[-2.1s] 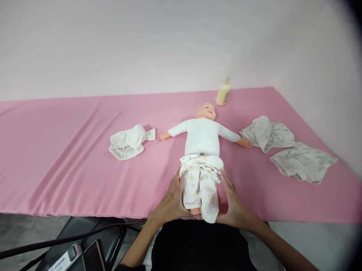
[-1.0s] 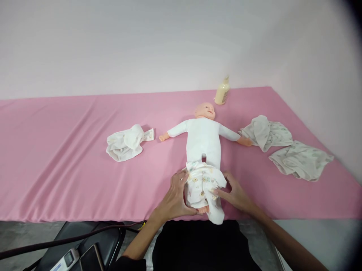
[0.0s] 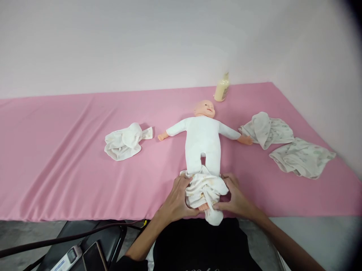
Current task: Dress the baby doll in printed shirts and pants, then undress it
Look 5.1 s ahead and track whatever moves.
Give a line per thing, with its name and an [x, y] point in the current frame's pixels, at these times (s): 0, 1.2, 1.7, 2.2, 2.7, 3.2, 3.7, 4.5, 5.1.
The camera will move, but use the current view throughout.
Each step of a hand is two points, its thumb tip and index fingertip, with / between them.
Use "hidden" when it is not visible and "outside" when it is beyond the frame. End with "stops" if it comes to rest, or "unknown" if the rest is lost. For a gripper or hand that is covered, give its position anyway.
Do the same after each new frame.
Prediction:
white baby pants with yellow animal print: [205, 193] [207, 195] [208, 196] [210, 200] [212, 211] [213, 215] [215, 223] [210, 241] [219, 262]
left hand: [202, 210]/[193, 179] [207, 213]/[190, 179] [208, 213]/[191, 177] [207, 212]/[196, 186] [206, 217]/[193, 195] [207, 217]/[198, 206] [203, 224]/[205, 220] [191, 249]/[197, 234] [187, 261]/[209, 234]
right hand: [214, 206]/[216, 183] [214, 219]/[217, 187] [215, 217]/[218, 186] [216, 220]/[218, 193] [221, 220]/[220, 200] [219, 220]/[222, 208] unknown

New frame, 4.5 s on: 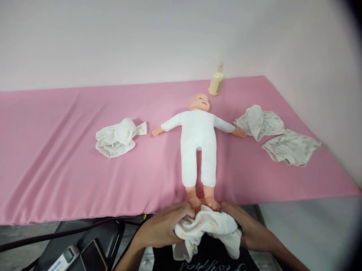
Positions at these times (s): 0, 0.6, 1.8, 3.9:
white baby pants with yellow animal print: [207, 230] [215, 243] [202, 205] hidden
left hand: [189, 238]/[194, 224] [185, 248]/[206, 222] [175, 199]/[172, 186] unknown
right hand: [223, 236]/[221, 227] [255, 235]/[236, 226] [242, 226]/[240, 195] unknown

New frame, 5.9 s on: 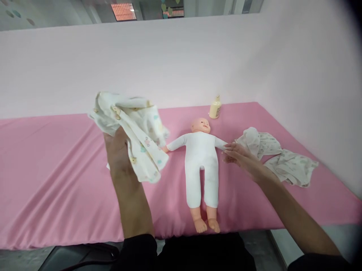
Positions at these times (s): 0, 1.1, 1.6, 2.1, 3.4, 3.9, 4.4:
white baby pants with yellow animal print: [135, 134] hidden [81, 188] stops
white baby shirt with green print: [258, 143] [258, 143] [258, 143] [256, 142] [232, 99] [292, 172] [207, 156]
right hand: [226, 150]/[224, 148] [251, 159]/[249, 158] [273, 159]/[280, 153] [253, 146]/[255, 143] [230, 133]/[228, 121] unknown

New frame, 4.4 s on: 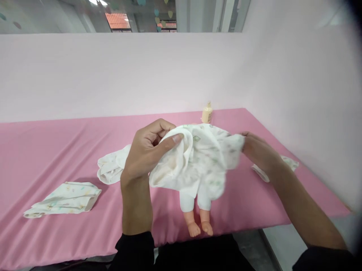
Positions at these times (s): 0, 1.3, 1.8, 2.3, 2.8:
white baby shirt with green print: [195, 160] [194, 145] [165, 210] [170, 210] [175, 164]
left hand: [182, 136]/[177, 139] [152, 145]/[135, 143] [82, 234]/[83, 214] unknown

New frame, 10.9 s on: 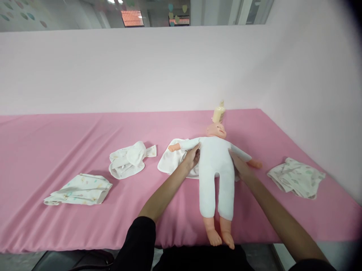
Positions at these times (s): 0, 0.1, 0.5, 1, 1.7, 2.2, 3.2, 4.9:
white baby shirt with green print: [180, 160] [180, 160] [183, 165] [182, 163] [182, 160] [184, 159] [186, 158] [193, 165]
left hand: [201, 143]/[201, 146] [199, 144]/[198, 146] [190, 155]/[191, 152] [175, 148]/[171, 147] [185, 134]/[183, 137] unknown

